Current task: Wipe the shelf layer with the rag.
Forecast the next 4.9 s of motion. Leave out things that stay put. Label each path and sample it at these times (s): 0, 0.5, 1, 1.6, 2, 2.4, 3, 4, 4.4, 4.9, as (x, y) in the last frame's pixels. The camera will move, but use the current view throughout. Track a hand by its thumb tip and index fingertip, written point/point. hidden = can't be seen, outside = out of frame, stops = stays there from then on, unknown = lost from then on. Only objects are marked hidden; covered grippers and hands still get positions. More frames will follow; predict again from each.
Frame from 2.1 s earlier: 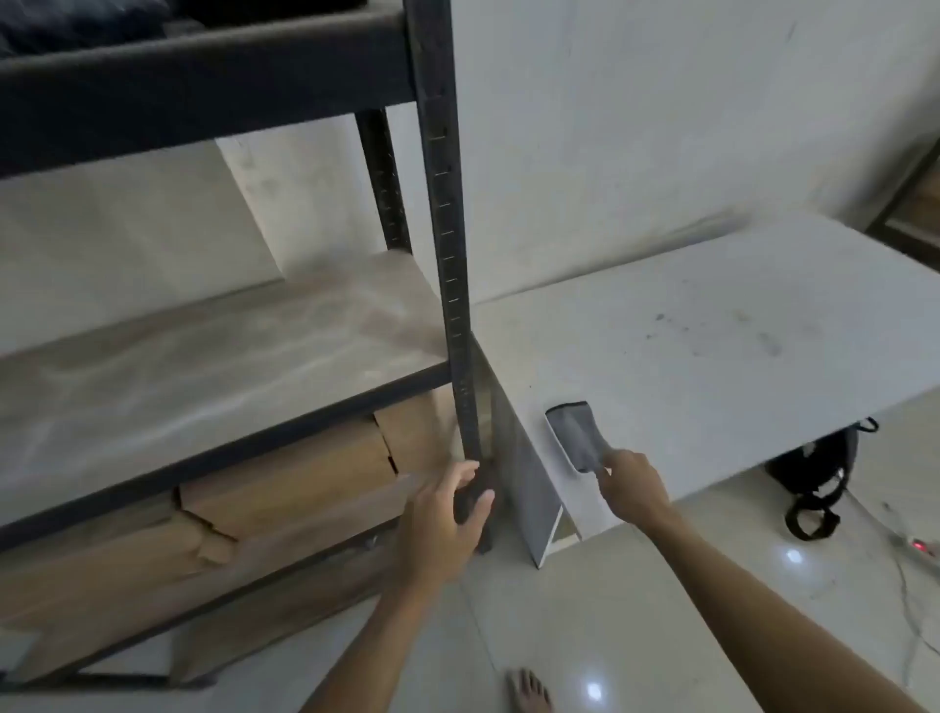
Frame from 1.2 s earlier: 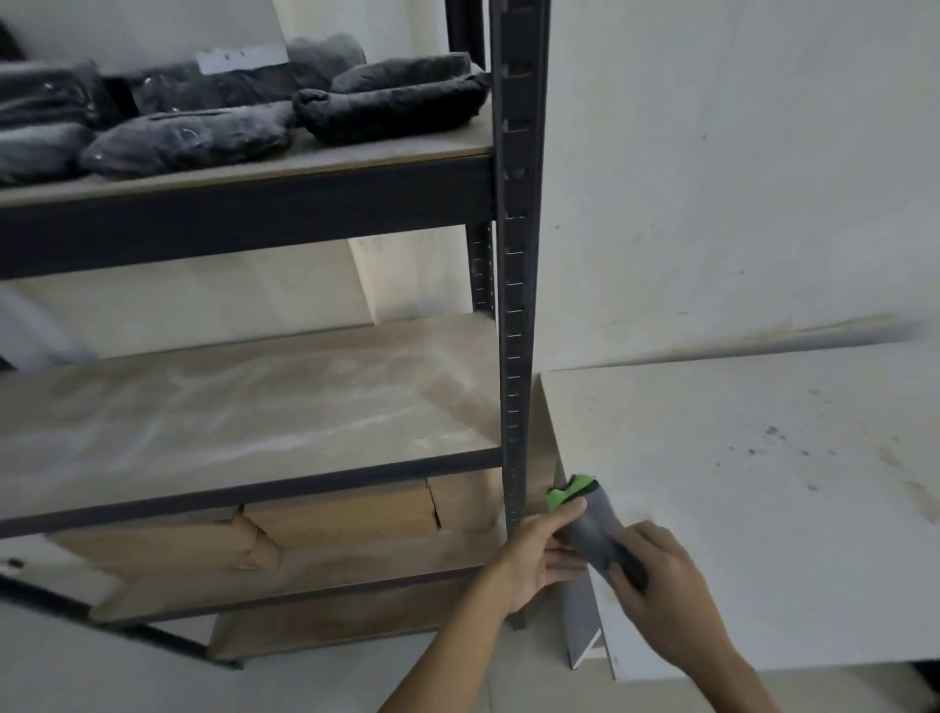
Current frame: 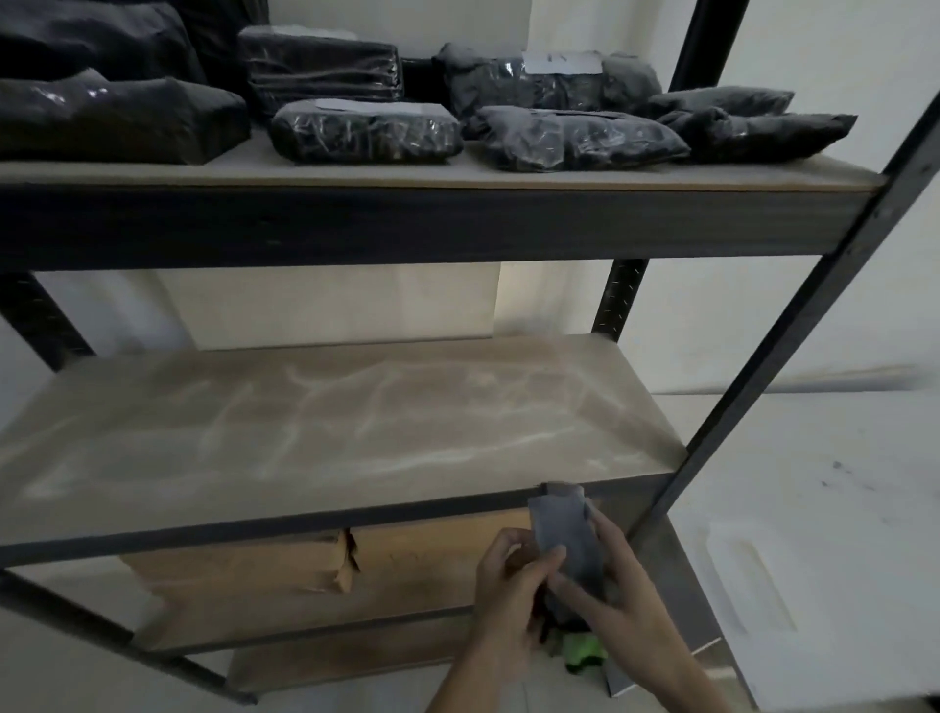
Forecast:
gray rag with green trim: (567, 566) (635, 374) (617, 391) (572, 376) (571, 399) (620, 392) (594, 363) (583, 343) (507, 404) (498, 392)
left hand: (571, 545)/(558, 549) (417, 509)/(411, 478) (380, 497)/(367, 453) (380, 498)/(364, 450) stops
right hand: (550, 591)/(579, 515) (633, 401)/(644, 352) (595, 380)/(621, 363) (579, 373)/(575, 338) (559, 408)/(559, 370) (608, 393)/(614, 372) (584, 354)/(583, 337) (569, 347)/(565, 335) (513, 389)/(496, 363) (497, 392)/(485, 359)

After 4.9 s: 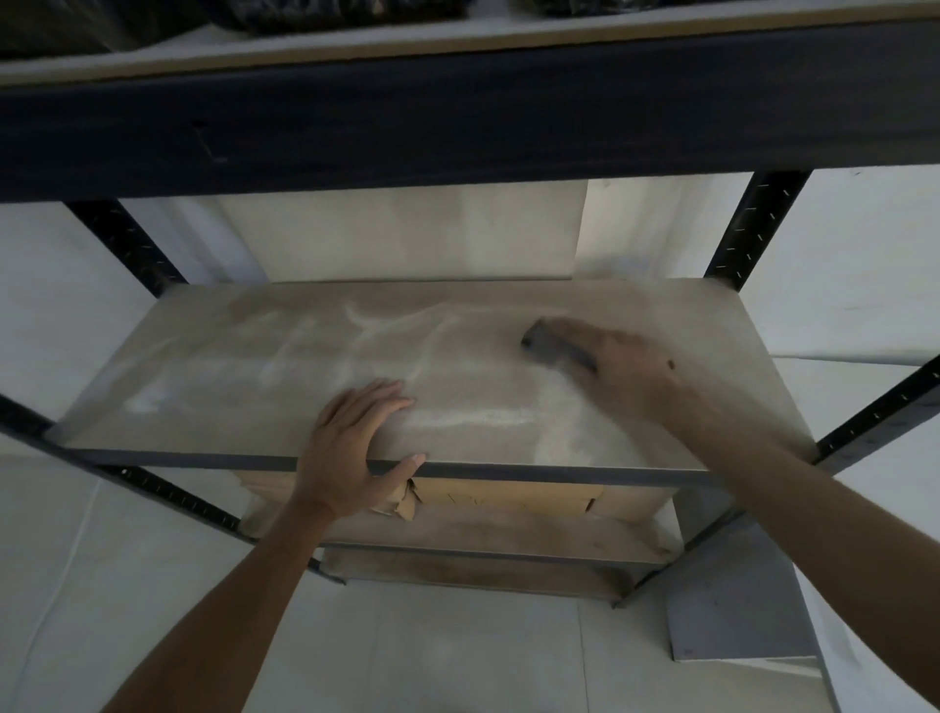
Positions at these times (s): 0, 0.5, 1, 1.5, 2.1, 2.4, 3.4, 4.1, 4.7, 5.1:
gray rag with green trim: (566, 350) (618, 302) (527, 477) (691, 366) (689, 303) (598, 289) (536, 299) (463, 323) (426, 362) (491, 314)
left hand: (418, 450)/(408, 398) (419, 452)/(408, 400) (420, 455)/(410, 401) (419, 454)/(410, 403) (419, 452)/(410, 402) (418, 451)/(408, 401) (308, 449)/(305, 393) (310, 448)/(297, 383) stops
right hand: (563, 350)/(554, 309) (608, 311)/(606, 276) (519, 492)/(510, 435) (669, 374)/(684, 342) (669, 297)/(654, 286) (587, 291)/(586, 274) (517, 302)/(525, 279) (451, 343)/(449, 310) (421, 372)/(409, 343) (480, 328)/(479, 291)

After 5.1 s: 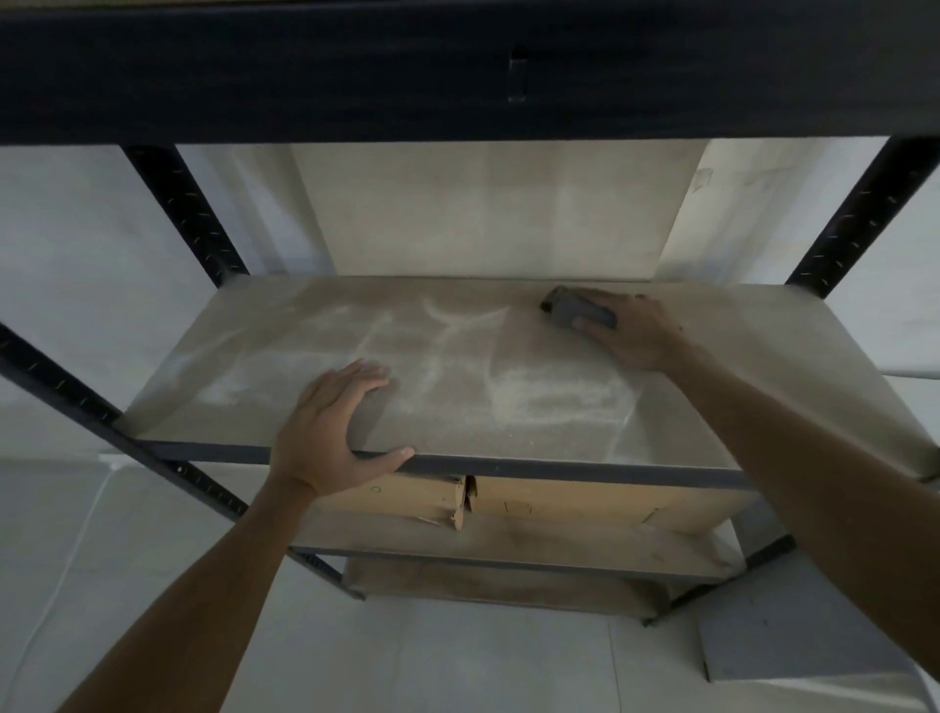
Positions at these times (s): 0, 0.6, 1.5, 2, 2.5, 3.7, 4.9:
gray rag with green trim: (583, 312) (587, 359) (521, 461) (632, 355) (552, 310) (510, 266) (419, 402)
left hand: (406, 446)/(384, 376) (406, 445)/(388, 378) (374, 452)/(361, 389) (294, 443)/(287, 373) (300, 441)/(288, 378) (301, 440)/(289, 375) (302, 448)/(286, 412)
right hand: (573, 325)/(568, 289) (596, 358)/(599, 336) (510, 476)/(524, 419) (614, 331)/(614, 322) (536, 311)/(554, 289) (504, 269)/(509, 250) (411, 410)/(415, 367)

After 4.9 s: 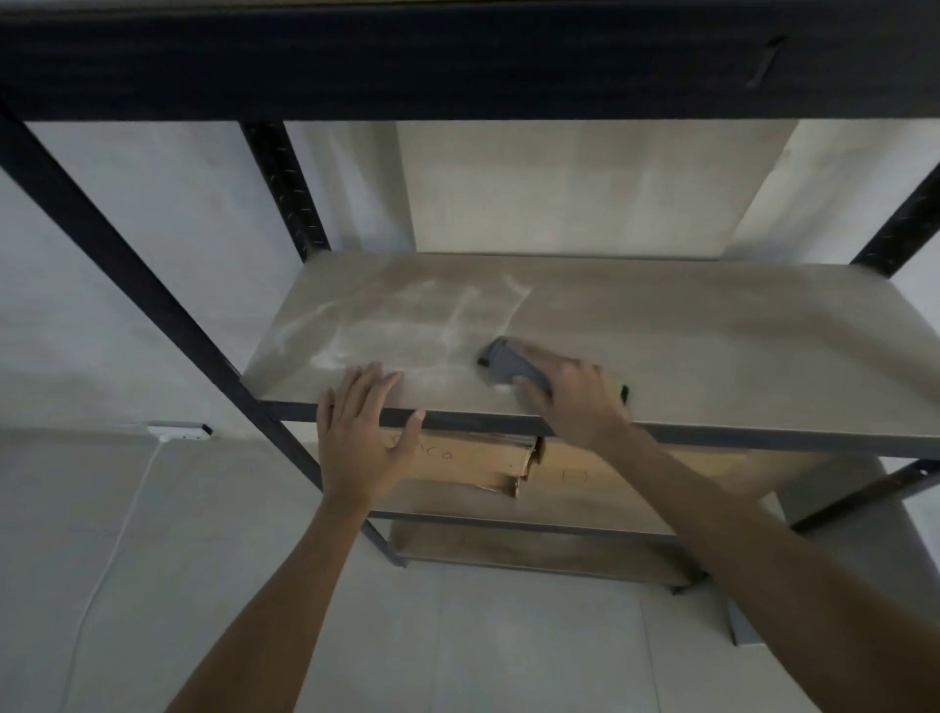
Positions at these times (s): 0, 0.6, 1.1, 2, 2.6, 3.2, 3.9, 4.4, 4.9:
gray rag with green trim: (523, 369) (524, 383) (488, 357) (571, 267) (530, 249) (480, 259) (465, 274) (323, 430) (409, 248)
left hand: (413, 409)/(392, 378) (416, 413)/(396, 380) (221, 352)/(190, 349) (165, 268)/(194, 324) (158, 264)/(192, 318) (158, 264)/(194, 314) (156, 261)/(189, 318) (163, 262)/(195, 312) (159, 266)/(186, 320)
right hand: (519, 375)/(516, 337) (523, 384)/(531, 366) (488, 358)/(492, 323) (559, 271)/(563, 263) (524, 249)/(522, 237) (476, 261)/(479, 242) (456, 281)/(455, 265) (316, 432)/(316, 393) (396, 242)/(398, 230)

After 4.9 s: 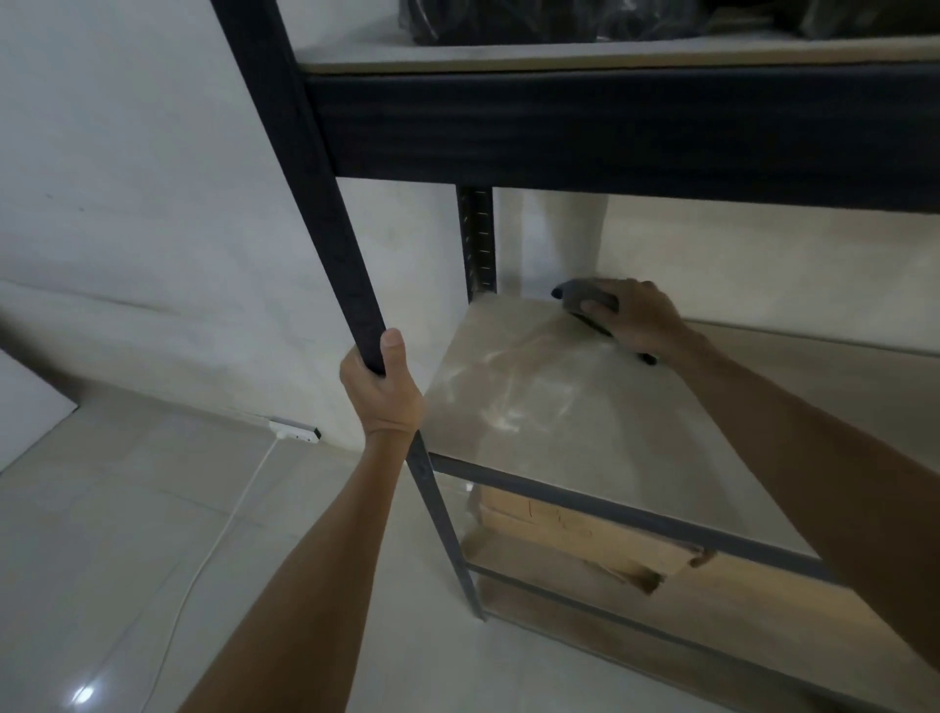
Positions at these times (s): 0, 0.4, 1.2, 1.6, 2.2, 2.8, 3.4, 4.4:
gray rag with green trim: (592, 304) (535, 301) (493, 470) (608, 318) (525, 438) (589, 358) (589, 351) (475, 328)
right hand: (581, 298)/(580, 284) (524, 302)/(525, 281) (501, 459)/(478, 425) (595, 320)/(592, 298) (530, 413)/(519, 388) (582, 375)/(579, 336) (580, 345)/(571, 311) (471, 342)/(460, 316)

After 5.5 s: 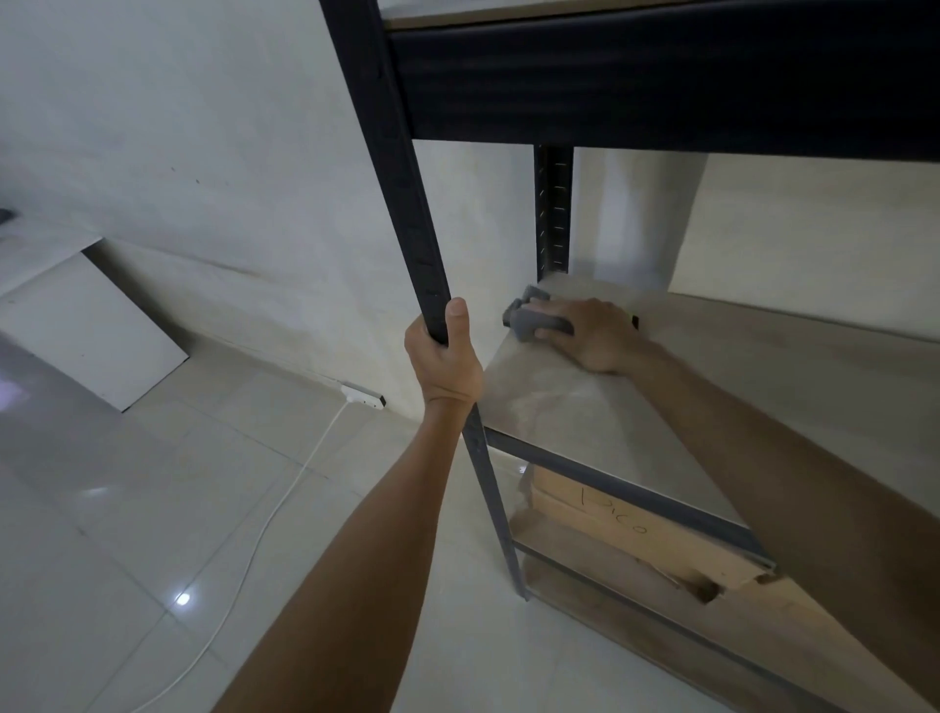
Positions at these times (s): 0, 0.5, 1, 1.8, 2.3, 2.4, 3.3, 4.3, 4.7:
gray rag with green trim: (542, 319) (548, 358) (566, 430) (580, 450) (711, 295) (696, 349) (702, 330) (766, 354) (594, 385)
right hand: (539, 333)/(532, 305) (547, 348)/(531, 322) (553, 451)/(529, 421) (552, 482)/(532, 438) (696, 313)/(697, 292) (678, 350)/(692, 337) (687, 322)/(679, 296) (745, 321)/(773, 302) (576, 384)/(571, 340)

